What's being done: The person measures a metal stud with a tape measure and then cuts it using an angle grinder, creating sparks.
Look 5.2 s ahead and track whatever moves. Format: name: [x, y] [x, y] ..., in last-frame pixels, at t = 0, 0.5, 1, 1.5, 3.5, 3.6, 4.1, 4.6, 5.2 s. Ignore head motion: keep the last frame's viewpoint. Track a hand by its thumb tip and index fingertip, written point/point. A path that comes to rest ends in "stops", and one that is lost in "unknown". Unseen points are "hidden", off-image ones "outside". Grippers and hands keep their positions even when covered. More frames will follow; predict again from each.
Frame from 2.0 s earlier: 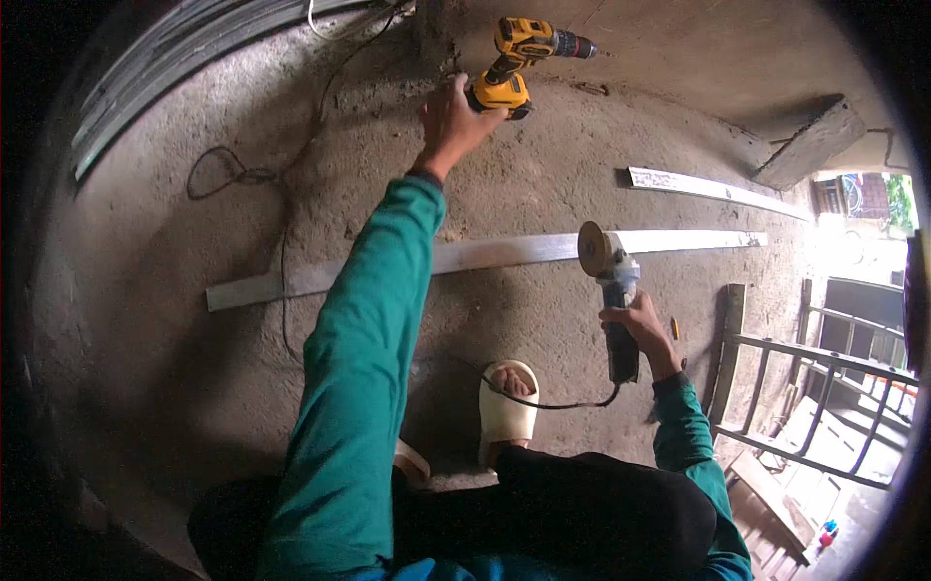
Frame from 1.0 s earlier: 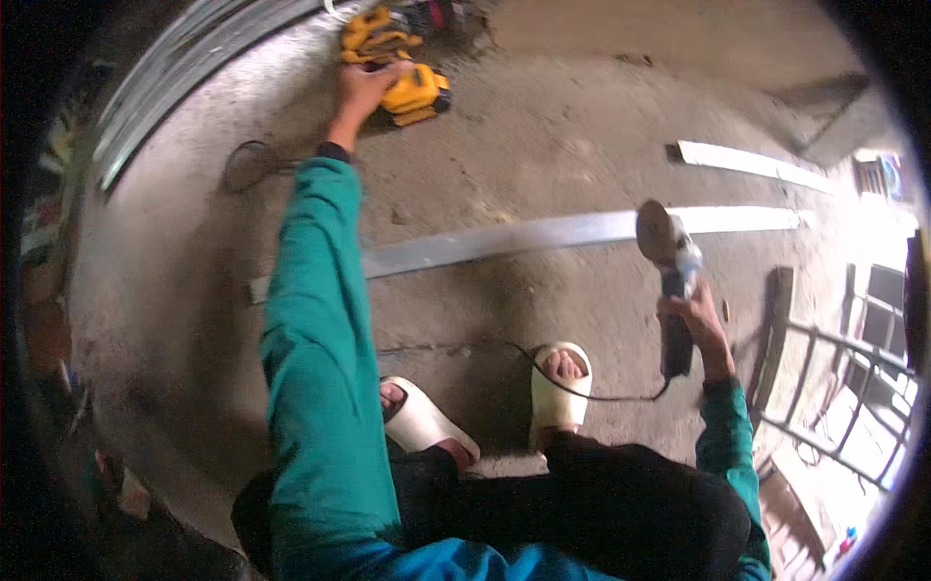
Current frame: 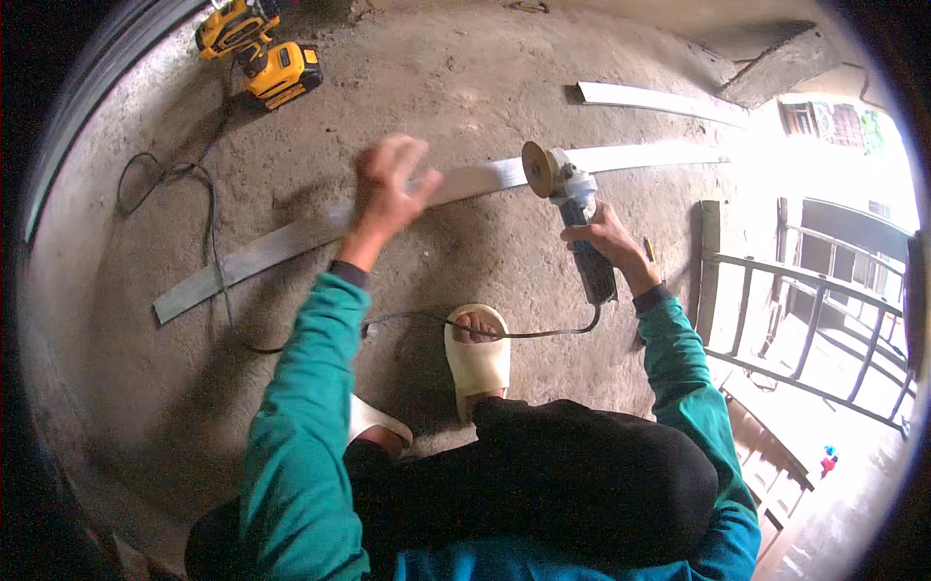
long metal stud: [448, 184] [432, 190] [427, 191] [428, 191] [358, 216] stops
left hand: [420, 168]/[403, 142] [442, 204]/[431, 170] [444, 204]/[435, 171] [442, 205]/[436, 169] [448, 201]/[438, 170] stops

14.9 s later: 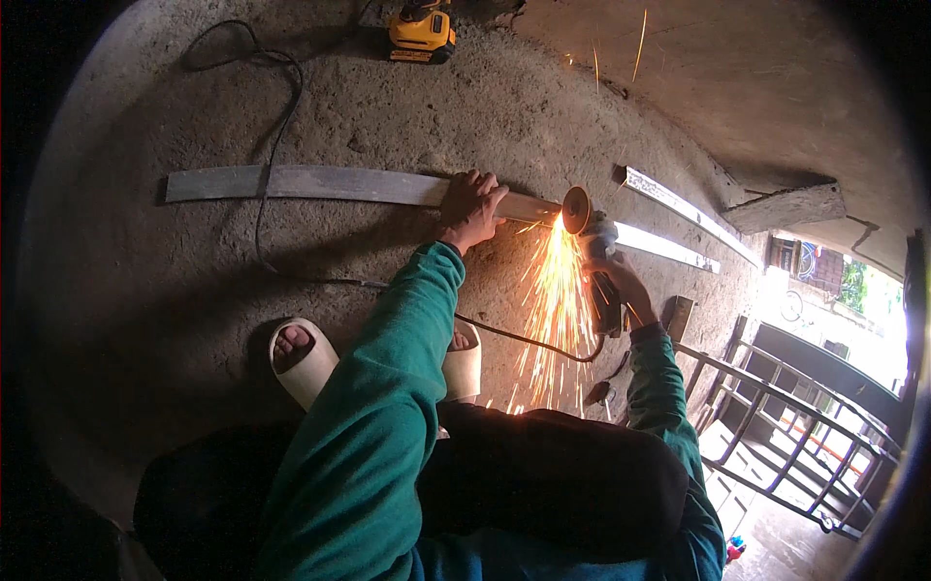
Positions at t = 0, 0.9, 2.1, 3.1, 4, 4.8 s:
corded angle grinder: [599, 254] [590, 273] [592, 267] [589, 260] [600, 254] [595, 264]
right hand: [590, 273]/[589, 267] [581, 284]/[584, 289] [583, 276]/[581, 284] [582, 273]/[584, 273] [587, 268]/[592, 268] [585, 281]/[586, 277]

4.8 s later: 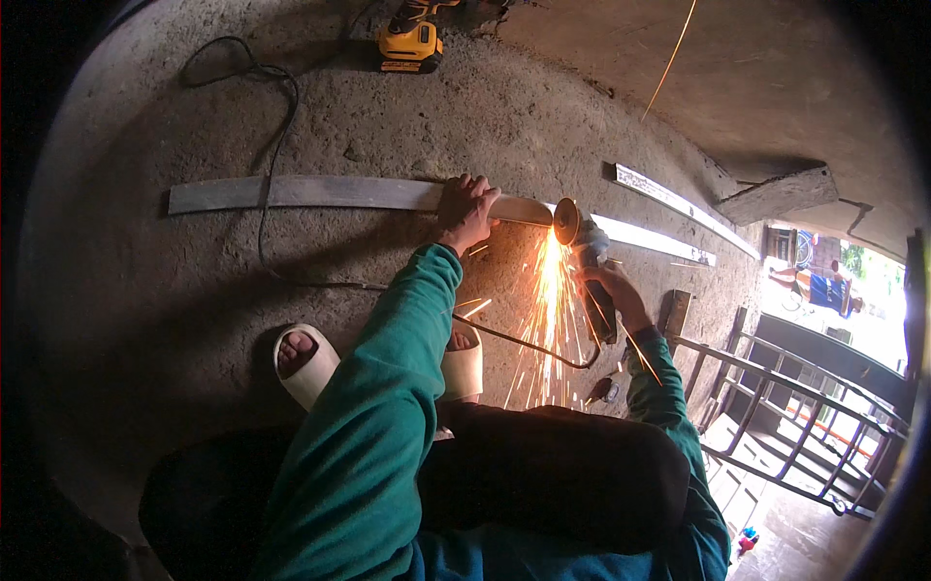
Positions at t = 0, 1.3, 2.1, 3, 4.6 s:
long metal stud: [432, 196] [494, 210] [483, 203] [428, 201] [421, 199]
left hand: [492, 220]/[495, 191] [470, 223]/[472, 197] [479, 218]/[484, 191] [487, 220]/[491, 192] [492, 222]/[493, 193]
right hand: [583, 278]/[583, 275] [561, 266]/[565, 271] [570, 268]/[574, 270] [574, 265]/[576, 267] [583, 264]/[585, 268]

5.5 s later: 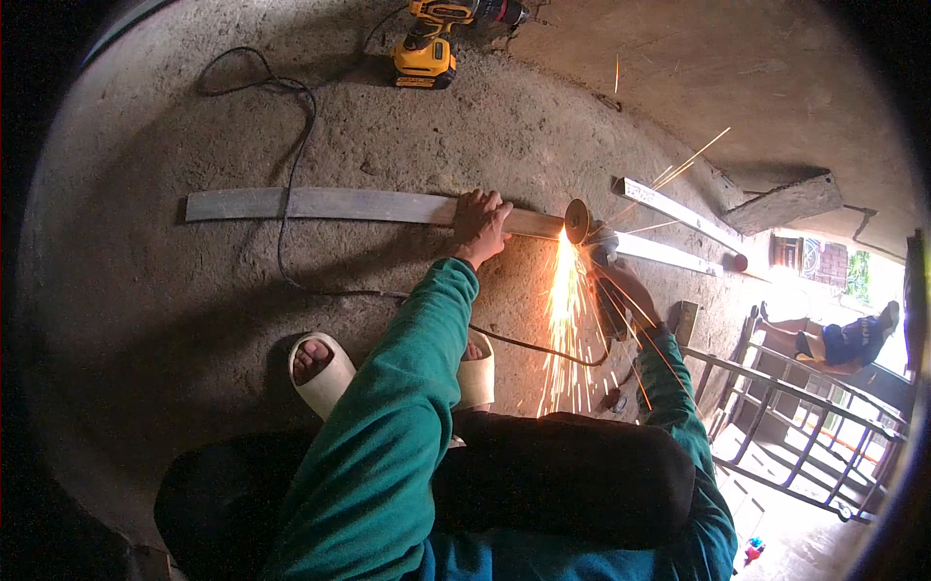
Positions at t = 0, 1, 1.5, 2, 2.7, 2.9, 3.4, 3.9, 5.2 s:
corded angle grinder: [602, 261] [601, 274] [607, 284] [603, 277] [613, 274] [606, 270] [597, 265] [605, 273] [607, 271]
right hand: [597, 271]/[595, 273] [601, 292]/[594, 290] [598, 297]/[602, 300] [597, 285]/[599, 292] [604, 293]/[605, 286] [598, 288]/[600, 287] [600, 282]/[599, 281] [599, 290]/[604, 293] [599, 284]/[606, 281]

